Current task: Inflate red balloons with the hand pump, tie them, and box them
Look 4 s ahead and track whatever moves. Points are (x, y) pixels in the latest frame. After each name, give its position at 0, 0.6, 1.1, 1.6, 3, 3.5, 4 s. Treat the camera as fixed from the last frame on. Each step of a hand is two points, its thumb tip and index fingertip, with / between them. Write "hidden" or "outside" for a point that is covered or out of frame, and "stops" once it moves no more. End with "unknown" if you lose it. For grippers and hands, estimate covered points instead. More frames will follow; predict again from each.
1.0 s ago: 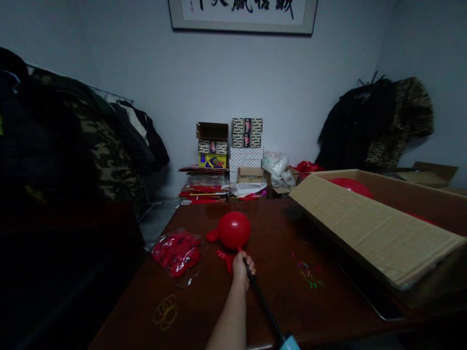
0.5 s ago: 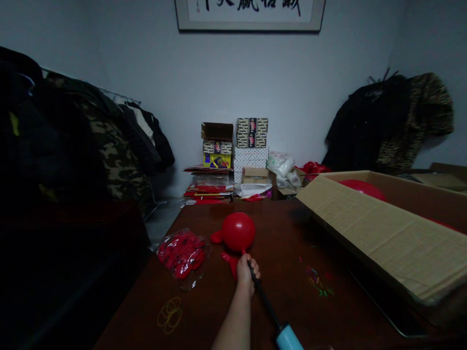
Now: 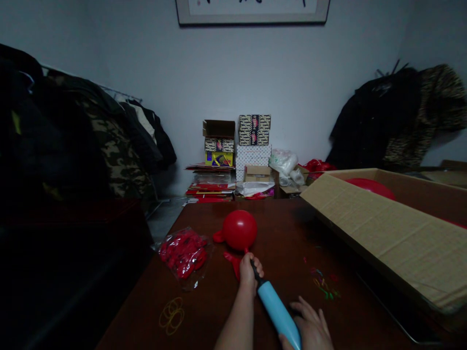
blue and black hand pump: (275, 306) (277, 317) outside outside outside outside (288, 338)
right hand: (286, 338)/(289, 329) outside/(293, 326) unknown

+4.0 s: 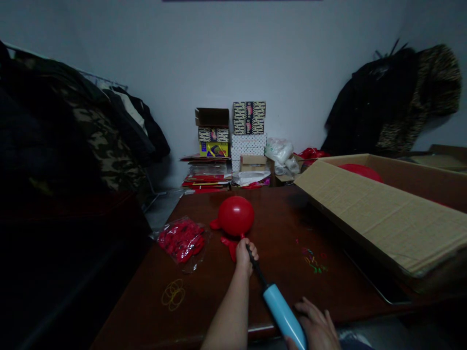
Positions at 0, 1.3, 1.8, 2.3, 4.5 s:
blue and black hand pump: (279, 307) (291, 333) (289, 328) (274, 299) (273, 295)

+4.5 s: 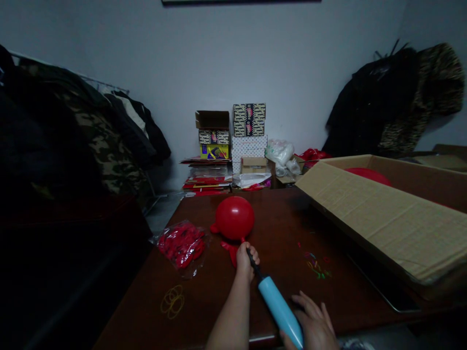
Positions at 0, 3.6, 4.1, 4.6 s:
blue and black hand pump: (275, 302) (292, 338) (282, 319) (272, 296)

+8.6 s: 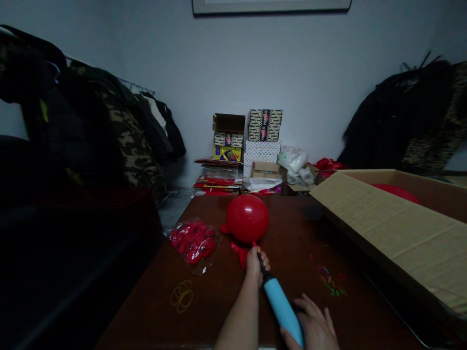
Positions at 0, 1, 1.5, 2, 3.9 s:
blue and black hand pump: (279, 302) outside (298, 349) (284, 310) (292, 321)

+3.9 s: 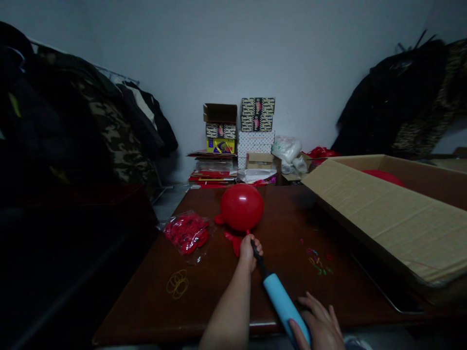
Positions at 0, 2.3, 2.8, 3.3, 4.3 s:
blue and black hand pump: (281, 299) (272, 287) (290, 324) (279, 300) (283, 313)

